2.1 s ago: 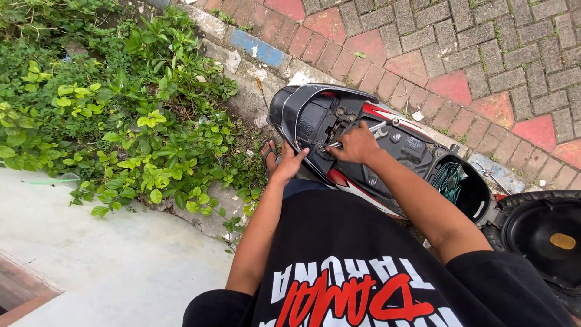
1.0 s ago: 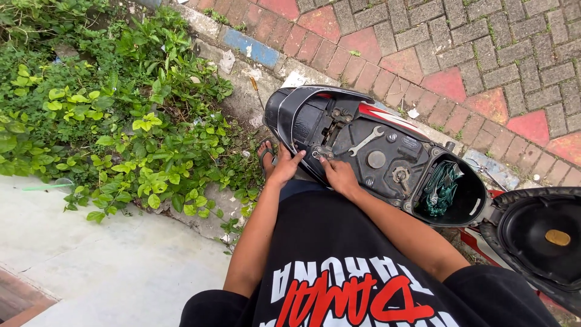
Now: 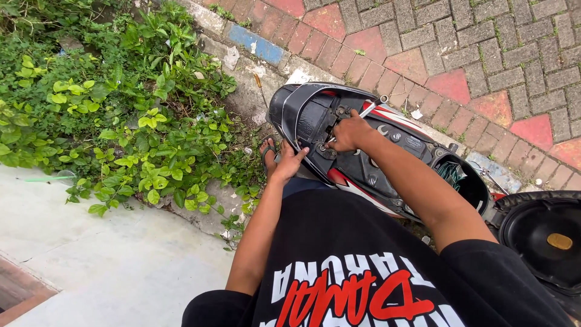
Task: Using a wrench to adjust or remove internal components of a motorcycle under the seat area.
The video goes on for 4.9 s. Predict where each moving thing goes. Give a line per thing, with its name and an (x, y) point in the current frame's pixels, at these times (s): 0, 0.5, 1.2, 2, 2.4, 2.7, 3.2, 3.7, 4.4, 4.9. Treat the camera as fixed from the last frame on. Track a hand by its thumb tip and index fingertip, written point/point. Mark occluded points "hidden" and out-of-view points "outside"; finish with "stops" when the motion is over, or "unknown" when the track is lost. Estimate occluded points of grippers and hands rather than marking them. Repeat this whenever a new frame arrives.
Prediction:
silver offset ring wrench: (354, 124) (348, 170) (356, 126) (360, 155) (358, 130) (360, 148) (356, 167) (357, 131) (360, 155) (361, 154)
right hand: (327, 146)/(341, 143) (331, 154)/(337, 170) (328, 147)/(344, 144) (330, 155)/(343, 163) (330, 149)/(343, 148) (327, 147)/(339, 153) (330, 157)/(341, 169) (329, 150)/(343, 148) (327, 149)/(338, 157) (330, 152)/(344, 161)

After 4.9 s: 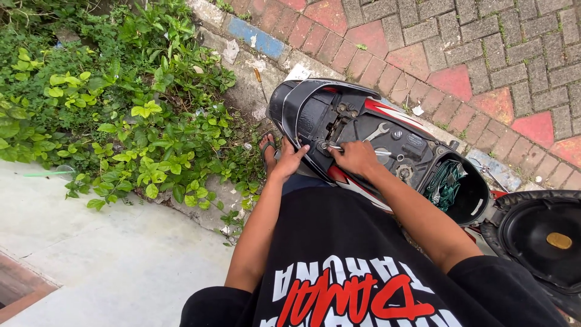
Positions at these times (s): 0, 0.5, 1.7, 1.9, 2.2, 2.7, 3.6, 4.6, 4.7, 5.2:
silver offset ring wrench: (361, 152) (357, 128) (360, 133) (357, 128) (357, 128) (353, 163) (357, 125) (362, 149) (362, 142) (357, 124)
right hand: (330, 149)/(344, 158) (329, 147)/(342, 145) (330, 146)/(345, 147) (328, 147)/(342, 145) (330, 147)/(343, 144) (326, 148)/(335, 160) (329, 146)/(345, 143) (330, 148)/(344, 155) (330, 147)/(344, 151) (327, 143)/(342, 142)

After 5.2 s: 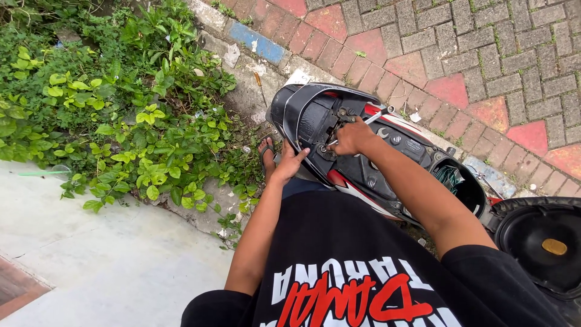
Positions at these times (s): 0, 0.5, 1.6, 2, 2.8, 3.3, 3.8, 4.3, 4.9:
silver offset ring wrench: (358, 129) (358, 135) (360, 145) (362, 138) (351, 175) (361, 141) (348, 172) (363, 153) (361, 148)
right hand: (328, 148)/(343, 147) (330, 148)/(341, 150) (330, 149)/(340, 153) (332, 150)/(344, 152) (334, 155)/(336, 167) (333, 151)/(343, 153) (329, 153)/(332, 165) (334, 154)/(345, 160) (332, 150)/(341, 155)

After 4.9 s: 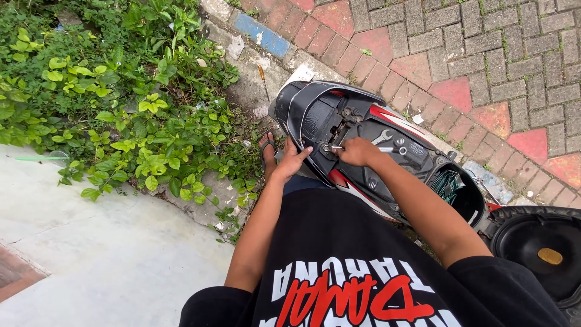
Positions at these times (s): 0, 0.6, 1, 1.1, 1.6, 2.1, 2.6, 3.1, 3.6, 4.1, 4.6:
silver offset ring wrench: (364, 149) (361, 164) (364, 141) (363, 141) (348, 173) (364, 147) (364, 152) (364, 143) (353, 170) (363, 166) (376, 152)
right hand: (334, 149)/(343, 154) (334, 156)/(344, 164) (335, 151)/(345, 153) (334, 150)/(345, 153) (329, 152)/(331, 164) (334, 152)/(344, 156) (334, 153)/(343, 158) (335, 149)/(345, 152) (331, 153)/(336, 165) (340, 150)/(346, 163) (347, 157)/(359, 162)

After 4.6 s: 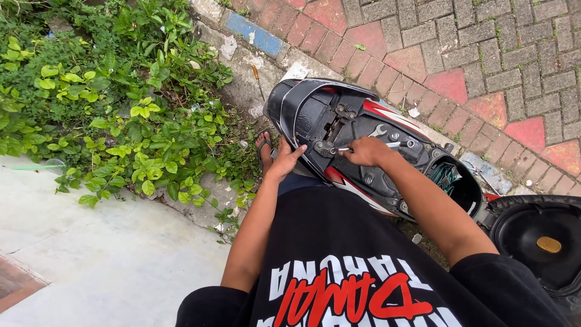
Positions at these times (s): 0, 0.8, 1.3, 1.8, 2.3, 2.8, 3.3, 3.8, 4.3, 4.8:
silver offset ring wrench: (370, 147) (356, 179) (360, 140) (350, 165) (357, 157) (357, 135) (342, 176) (360, 153) (357, 140) (358, 146)
right hand: (342, 154)/(354, 158) (341, 161)/(344, 176) (330, 149)/(343, 151) (326, 150)/(332, 161) (328, 151)/(338, 159) (329, 148)/(341, 148) (324, 150)/(326, 169) (329, 152)/(341, 159) (328, 149)/(339, 151) (330, 149)/(340, 153)

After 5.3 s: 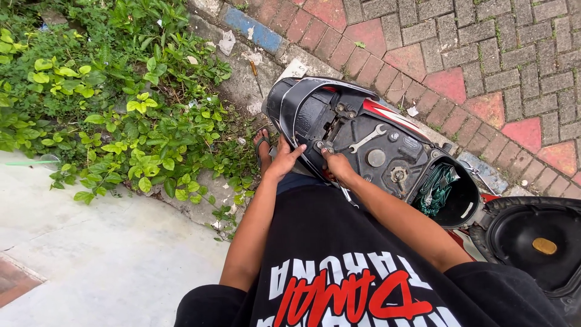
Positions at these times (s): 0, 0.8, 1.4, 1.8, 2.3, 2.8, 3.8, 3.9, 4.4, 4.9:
silver offset ring wrench: (338, 176) (326, 179) (337, 184) (364, 178) (368, 158) (367, 158) (321, 183) (325, 182) (359, 176) (366, 161)
left hand: (304, 148)/(288, 133) (305, 148)/(286, 132) (303, 174)/(296, 172) (295, 146)/(282, 141) (295, 143)/(286, 142) (295, 142)/(285, 139) (294, 147)/(285, 140) (291, 143)/(281, 131) (284, 127)/(291, 93) (286, 126)/(292, 93)
right hand: (322, 150)/(321, 168) (322, 150)/(314, 167) (331, 175)/(329, 182) (349, 170)/(353, 178) (350, 156)/(354, 158) (349, 155)/(353, 158) (331, 170)/(315, 176) (332, 168)/(321, 174) (344, 163)/(346, 171) (349, 155)/(351, 158)

